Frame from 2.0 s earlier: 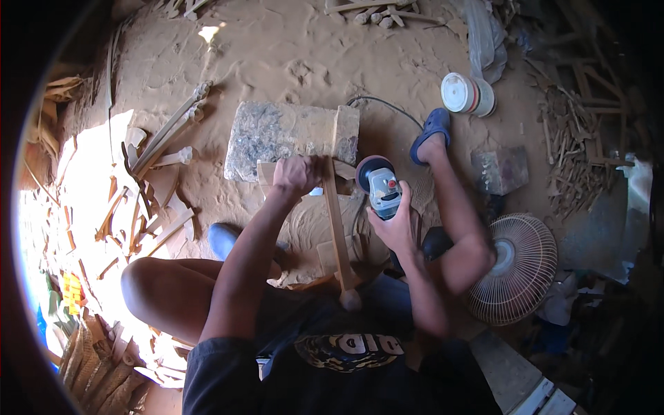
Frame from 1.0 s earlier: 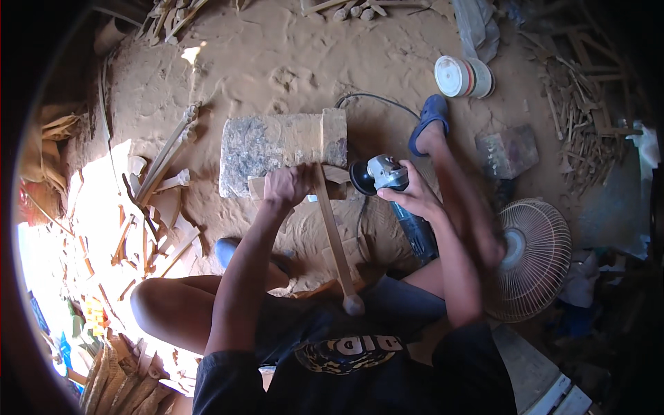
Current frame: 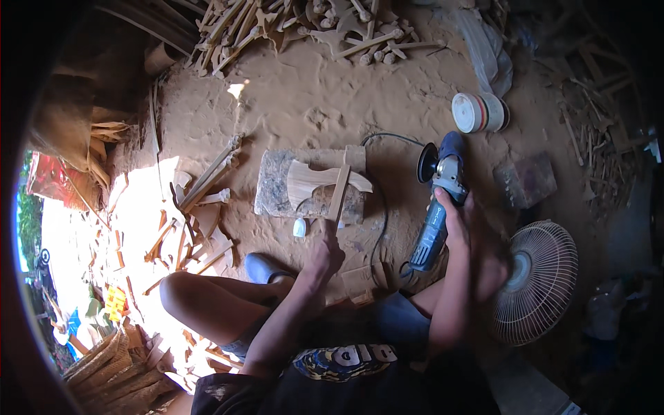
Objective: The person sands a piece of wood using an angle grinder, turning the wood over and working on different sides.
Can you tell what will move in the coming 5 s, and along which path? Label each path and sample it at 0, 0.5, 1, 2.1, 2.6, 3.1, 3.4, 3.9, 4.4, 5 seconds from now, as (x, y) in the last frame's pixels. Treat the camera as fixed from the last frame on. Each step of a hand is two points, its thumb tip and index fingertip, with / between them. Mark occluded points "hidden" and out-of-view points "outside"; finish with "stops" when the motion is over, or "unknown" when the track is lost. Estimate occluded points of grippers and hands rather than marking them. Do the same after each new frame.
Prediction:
wooden axe with faceted knob: (336, 203) (309, 204) (314, 203) stops
angle grinder: (441, 202) (409, 202) (369, 226) (381, 218) (359, 224) (360, 218) (390, 208) (381, 218) (370, 212) (365, 191)
left hand: (335, 247)/(330, 229) (299, 191)/(293, 175) (313, 187)/(277, 164) (310, 187)/(282, 162) (309, 187)/(276, 163) stops
right hand: (438, 192)/(454, 175) (392, 205)/(420, 175) (362, 238)/(371, 200) (368, 225)/(386, 190) (351, 233)/(362, 196) (352, 230)/(366, 193) (376, 209)/(398, 180) (367, 222)/(391, 191) (358, 219)/(376, 183) (351, 195)/(370, 164)

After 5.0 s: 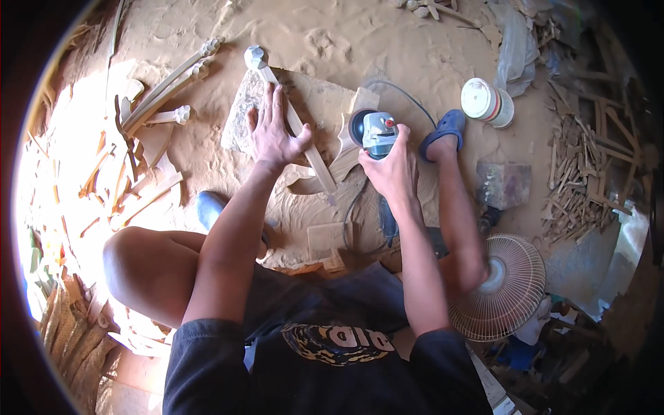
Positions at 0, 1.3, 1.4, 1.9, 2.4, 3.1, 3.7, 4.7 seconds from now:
wooden axe with faceted knob: (311, 153) (311, 152) (311, 152) (308, 150) (333, 131) (338, 135) stops
angle grinder: (381, 154) (372, 160) (375, 167) (421, 216) (443, 191) (412, 99) (423, 100) hidden
right hand: (364, 154)/(396, 126) (355, 154)/(394, 131) (360, 162)/(399, 142) (413, 202)/(445, 199) (445, 181)/(457, 170) (392, 80)/(420, 60) (402, 80)/(426, 65) unknown

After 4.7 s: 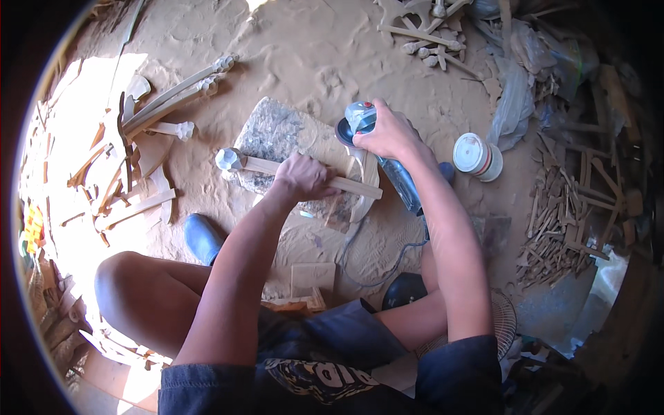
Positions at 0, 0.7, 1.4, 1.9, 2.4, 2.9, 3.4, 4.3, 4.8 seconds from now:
angle grinder: hidden (384, 144) (381, 163) (408, 166) (374, 166) (388, 166) (414, 155) (395, 142) (428, 175)

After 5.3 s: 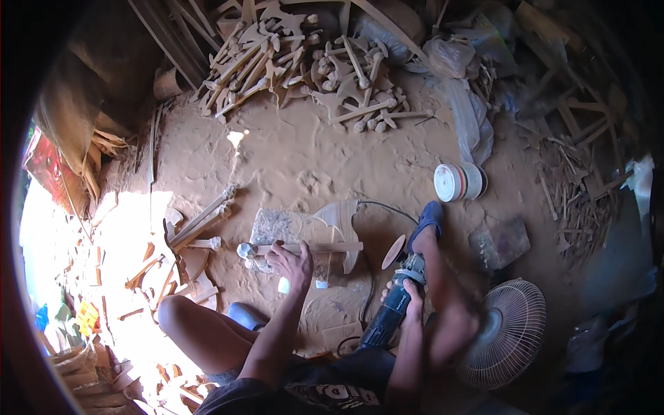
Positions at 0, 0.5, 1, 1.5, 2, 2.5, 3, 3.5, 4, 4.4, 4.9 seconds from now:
wooden axe with faceted knob: (326, 246) (302, 238) (298, 240) (296, 238) (296, 242) (298, 244) (297, 242) (298, 244) (287, 254) (291, 264) (295, 265)
angle grinder: (399, 293) (400, 303) (388, 301) (379, 276) (377, 288) (371, 294) (374, 283) (373, 289) (383, 288) (398, 278) (342, 248)
left hand: (307, 244)/(285, 240) (288, 211)/(281, 201) (302, 221)/(301, 225) (301, 225)/(299, 224) (299, 225)/(296, 227) (294, 223)/(292, 224) (295, 224)/(293, 225) (295, 222)/(293, 223) (284, 200)/(278, 208) (285, 223)/(282, 224) (288, 221)/(289, 225)
right hand: (405, 280)/(397, 277) (411, 297)/(398, 288) (384, 289)/(392, 281) (360, 269)/(382, 242) (369, 273)/(372, 269) (367, 273)/(366, 278) (362, 266)/(387, 245) (366, 272)/(364, 272) (381, 268)/(383, 266) (394, 266)/(393, 262) (343, 258)/(334, 223)

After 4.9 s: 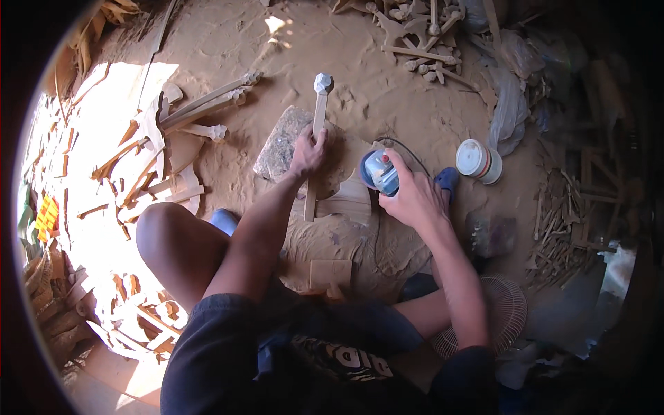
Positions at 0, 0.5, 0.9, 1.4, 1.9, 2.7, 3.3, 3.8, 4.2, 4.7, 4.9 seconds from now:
angle grinder: (392, 185) (370, 183) (373, 181) (373, 180) (377, 171) (405, 241) (387, 240) (384, 238) (385, 242) (371, 239) (370, 237)
left hand: (325, 130)/(321, 134) (326, 130)/(320, 134) (327, 131)/(321, 135) (328, 130)/(322, 134) (326, 130)/(320, 135) (315, 135)/(311, 139) stops
right hand: (390, 195)/(393, 154) (364, 195)/(363, 155) (366, 193)/(361, 153) (365, 191)/(363, 150) (370, 185)/(368, 143) (394, 233)/(429, 218) (377, 233)/(411, 216) (376, 233)/(409, 215) (373, 239)/(409, 217) (356, 238)/(391, 207) (355, 237)/(389, 207)

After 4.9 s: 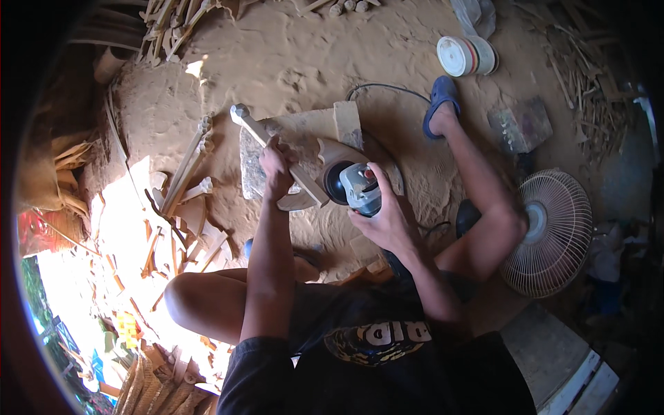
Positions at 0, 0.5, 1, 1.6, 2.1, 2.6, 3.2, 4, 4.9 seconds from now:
angle grinder: (370, 203) (377, 195) (375, 187) (370, 198) (390, 196) (411, 184) (392, 190) (398, 177) (332, 184)
left hand: (277, 136)/(276, 146) (277, 135)/(277, 146) (275, 137)/(275, 147) (274, 136)/(274, 147) (274, 137)/(274, 147) (281, 140)/(286, 148) (287, 134)/(282, 142) (278, 131)/(281, 134) (274, 124)/(278, 131)
right hand: (356, 211)/(375, 162) (361, 199)/(381, 153) (360, 188)/(382, 146) (354, 203)/(376, 158) (377, 193)/(404, 154) (397, 187)/(424, 141) (382, 197)/(403, 156) (387, 187)/(402, 137) (334, 197)/(311, 156)

